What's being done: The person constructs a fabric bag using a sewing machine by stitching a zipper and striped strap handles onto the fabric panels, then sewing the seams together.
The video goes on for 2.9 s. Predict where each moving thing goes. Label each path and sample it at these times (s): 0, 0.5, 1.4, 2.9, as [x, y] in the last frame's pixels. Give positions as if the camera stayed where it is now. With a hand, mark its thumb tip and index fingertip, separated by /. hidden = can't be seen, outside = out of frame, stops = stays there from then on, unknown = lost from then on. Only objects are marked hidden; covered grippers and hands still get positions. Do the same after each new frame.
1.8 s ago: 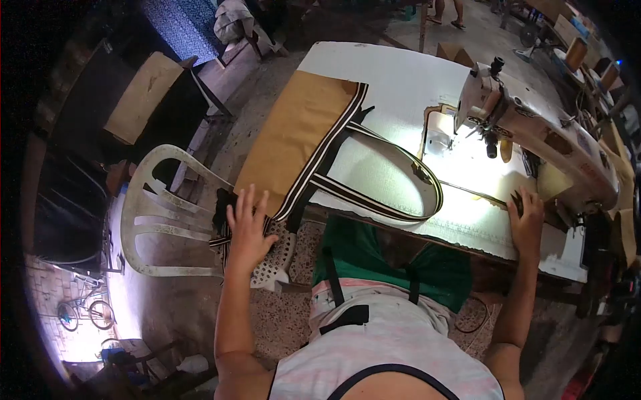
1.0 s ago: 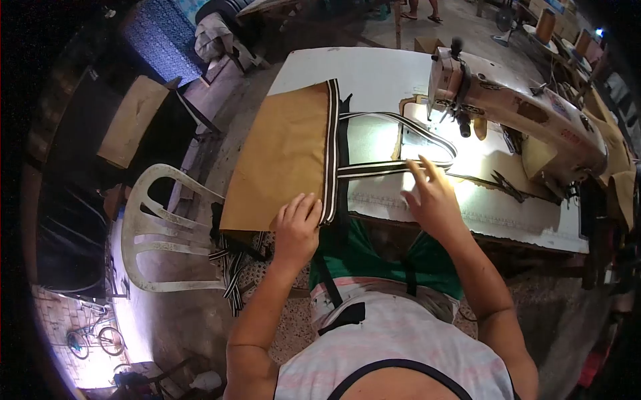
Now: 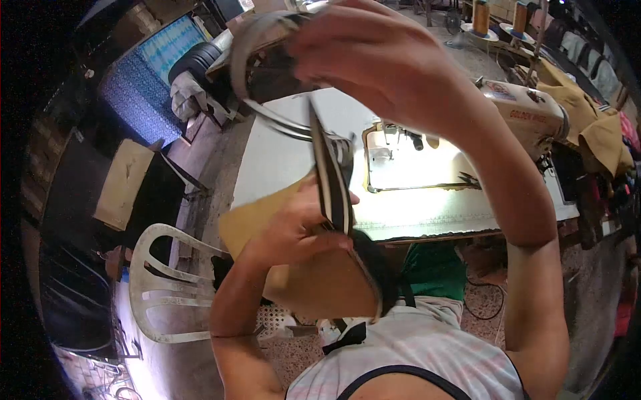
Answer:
tan fabric panel with striped handle and black zipper: [311, 262] [336, 158] [316, 211] [345, 220]
left hand: [349, 254]/[342, 226] [232, 67]/[225, 81] [213, 205]/[221, 224] [240, 227]/[237, 223]
right hand: [321, 93]/[282, 58] [392, 137]/[375, 90] [401, 215]/[405, 192] [426, 215]/[434, 196]

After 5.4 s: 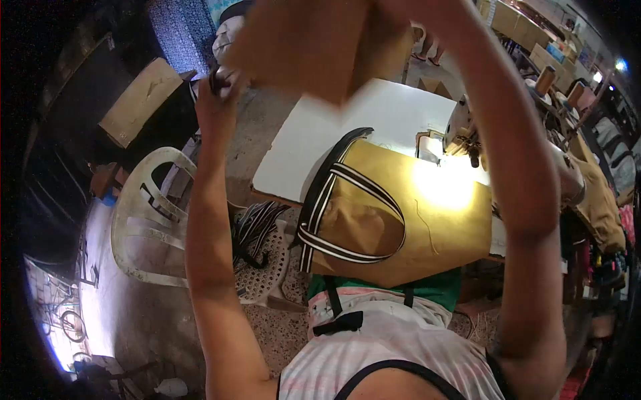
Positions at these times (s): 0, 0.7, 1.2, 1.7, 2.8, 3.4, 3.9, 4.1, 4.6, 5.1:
tan fabric panel with striped handle and black zipper: [401, 212] [401, 212] [402, 213] [406, 215] [400, 212] [431, 226] [428, 233] [426, 233] [442, 243] [466, 257]
tan fabric panel with striped trim: [316, 45] [295, 181] [262, 156] [259, 241] [298, 314] [274, 201] [253, 213] [206, 214] [321, 191] [343, 196]
left hand: [238, 79]/[220, 74] [259, 165]/[254, 161] [214, 130]/[213, 116] [201, 151]/[201, 157] [303, 323]/[302, 314] [216, 151]/[225, 132] [78, 160]/[84, 128] [124, 33]/[130, 24] [358, 138]/[356, 125] [419, 208]/[428, 197]
right hand: outside [397, 193]/[406, 165] [455, 216]/[476, 202] [461, 214]/[483, 202] [472, 211]/[483, 199] [508, 219]/[513, 205] [382, 167]/[396, 146] [370, 168]/[379, 148] [411, 184]/[415, 177] [532, 242]/[538, 231]

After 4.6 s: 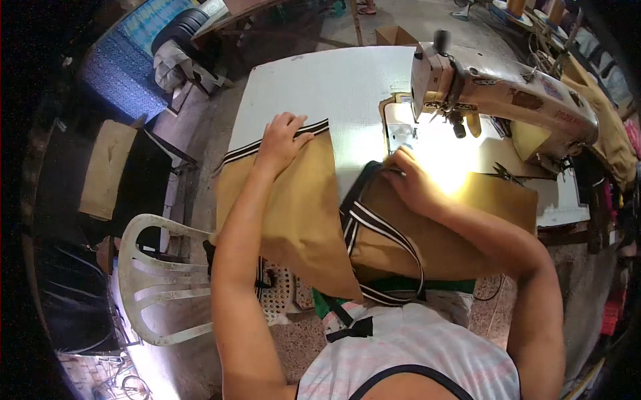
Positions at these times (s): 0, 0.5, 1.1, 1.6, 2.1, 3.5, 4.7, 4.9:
tan fabric panel with striped handle and black zipper: [441, 232] [470, 255] [578, 296] [532, 280] [473, 222] [496, 211] [481, 188] [481, 186]
tan fabric panel with striped trim: [290, 210] [310, 215] [311, 222] [297, 199] [305, 186] [322, 198] stops
left hand: [310, 135]/[303, 120] [403, 200]/[411, 184] [309, 177]/[295, 142] [348, 170]/[345, 130] [377, 181]/[375, 148] [410, 186]/[398, 158] unknown
right hand: [385, 176]/[388, 165] [551, 229]/[557, 212] [618, 249]/[625, 237] [578, 203]/[582, 191] [473, 120]/[471, 115] [442, 170]/[440, 162] [442, 112]/[435, 111] [438, 134]/[438, 124]

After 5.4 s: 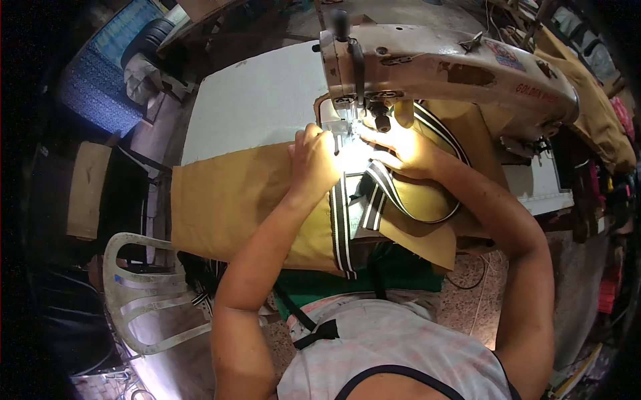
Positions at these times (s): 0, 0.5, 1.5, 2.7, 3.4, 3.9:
left hand: [343, 151]/[330, 146] [329, 147]/[323, 149] [324, 145]/[319, 145] [338, 155]/[334, 143] [356, 163]/[358, 143] [355, 173]/[350, 142]
right hand: [370, 157]/[361, 134] [373, 155]/[369, 135] [370, 156]/[369, 135] [380, 161]/[367, 149] [373, 149]/[373, 135] [368, 144]/[354, 119]

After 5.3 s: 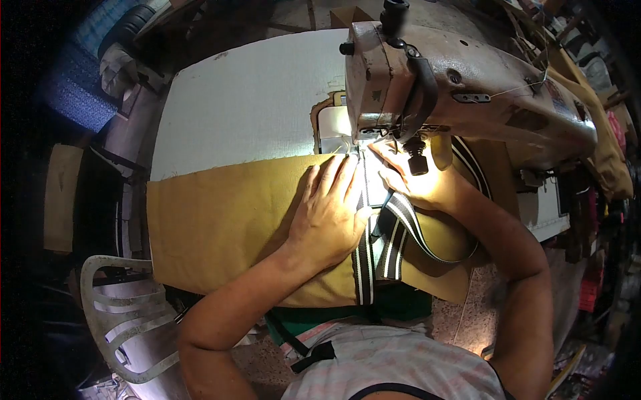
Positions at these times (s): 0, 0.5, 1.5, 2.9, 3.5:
tan fabric panel with striped trim: [255, 230] [256, 229] [261, 224] [262, 217] [261, 216]
right hand: [385, 171]/[377, 147] [387, 173]/[378, 145] [387, 171]/[375, 143] [381, 181]/[387, 156] [380, 171]/[385, 154]

